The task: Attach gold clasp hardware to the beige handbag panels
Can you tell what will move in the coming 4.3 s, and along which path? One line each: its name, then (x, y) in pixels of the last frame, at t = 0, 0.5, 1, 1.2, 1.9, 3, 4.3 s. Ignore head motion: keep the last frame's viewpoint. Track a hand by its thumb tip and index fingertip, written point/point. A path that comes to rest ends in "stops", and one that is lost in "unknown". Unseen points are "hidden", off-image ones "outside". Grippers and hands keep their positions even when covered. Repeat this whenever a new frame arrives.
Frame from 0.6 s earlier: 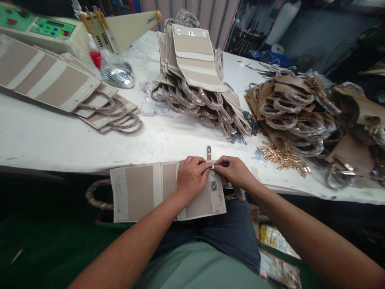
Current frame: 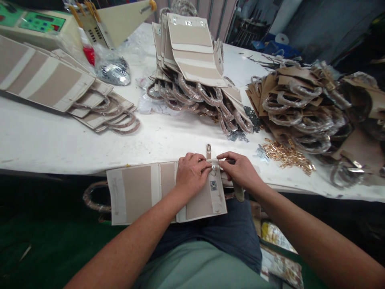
hand tool with taped tip and dark handle: (238, 188) (235, 159) (224, 154) (222, 155) (219, 151) (223, 160) (232, 175)
left hand: (211, 168)/(211, 167) (212, 167)/(210, 166) (208, 167)/(208, 159) (205, 163)/(199, 164) (205, 164)/(199, 165) (207, 178)/(206, 163) (206, 218)/(217, 188)
right hand: (219, 161)/(217, 159) (243, 135)/(243, 153) (218, 139)/(225, 154) (214, 142)/(221, 157) (211, 138)/(221, 155) (212, 147)/(218, 162) (243, 155)/(243, 170)

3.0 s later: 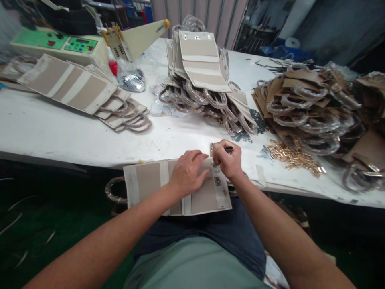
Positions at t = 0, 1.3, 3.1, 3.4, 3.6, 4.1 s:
beige handbag panel with handles and gold clasp: (176, 188) (175, 182) hidden (142, 271) (207, 277) (236, 205)
hand tool with taped tip and dark handle: (223, 155) (231, 170) hidden (303, 227) (344, 203) hidden
left hand: (209, 173)/(208, 160) (208, 211)/(219, 184) unknown
right hand: (213, 144)/(219, 157) (241, 151)/(242, 165) unknown

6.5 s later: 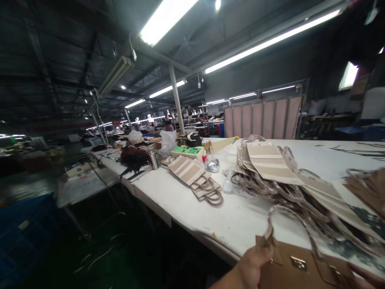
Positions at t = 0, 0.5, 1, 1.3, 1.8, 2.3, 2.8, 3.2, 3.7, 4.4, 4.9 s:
beige handbag panel with handles and gold clasp: (304, 271) outside outside outside outside outside outside outside (297, 283) (308, 280) (297, 277)
left hand: (272, 250)/(284, 248) (295, 264)/(303, 265) outside outside outside outside (295, 265)/(313, 277) (282, 250)/(302, 263) (269, 234)/(304, 252) (271, 235)/(292, 236) (292, 262)/(279, 243)

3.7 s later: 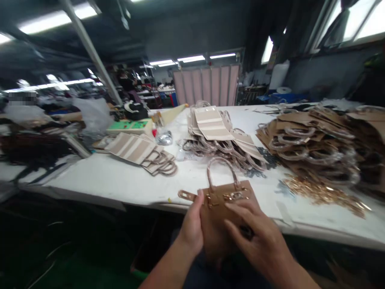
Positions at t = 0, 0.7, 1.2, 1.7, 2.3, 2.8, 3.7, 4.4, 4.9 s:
beige handbag panel with handles and gold clasp: (223, 218) (227, 216) (222, 215) (225, 211) (226, 208) (224, 206) outside (294, 275) (262, 227)
hand tool with taped tip and dark handle: (245, 231) (237, 226) (239, 219) (228, 210) (228, 210) (229, 212) hidden (276, 199) (239, 184)
small silver backing plate: hidden hidden hidden hidden hidden hidden hidden (232, 271) (224, 235)
left hand: (205, 191)/(229, 193) (203, 193)/(219, 187) (219, 206)/(213, 195) (196, 191)/(209, 184) (203, 191)/(215, 183) (198, 192)/(206, 183) (259, 273)/(231, 188) (235, 250)/(240, 229) (225, 219)/(228, 220)
right hand: (233, 222)/(227, 206) (219, 217)/(215, 209) (221, 210)/(220, 211) (217, 208)/(216, 199) (220, 204)/(214, 197) (219, 208)/(217, 197) (288, 248)/(271, 226) (269, 213)/(252, 202) (237, 193)/(230, 193)

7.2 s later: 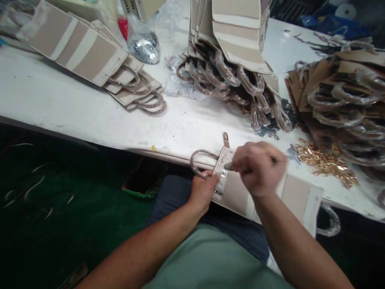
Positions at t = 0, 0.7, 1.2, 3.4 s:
beige handbag panel with handles and gold clasp: (265, 195) (273, 199) (271, 198) (263, 188)
left hand: (223, 175)/(220, 179) (213, 179)/(207, 174) (223, 172)/(229, 157) (222, 181)/(226, 160)
right hand: (244, 149)/(248, 170) (234, 161)/(230, 158) (236, 160)/(233, 161) unknown

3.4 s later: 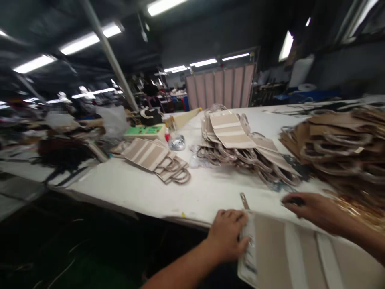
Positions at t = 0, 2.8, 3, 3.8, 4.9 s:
beige handbag panel with handles and gold clasp: (304, 257) (256, 237) (312, 276) (314, 269) (302, 262)
hand tool with taped tip and dark handle: hidden hidden (283, 216) (260, 203) (253, 209)
left hand: (254, 247)/(252, 221) (247, 230)/(244, 229) (250, 215)/(243, 219) (252, 217)/(248, 214) (251, 215)/(246, 217)

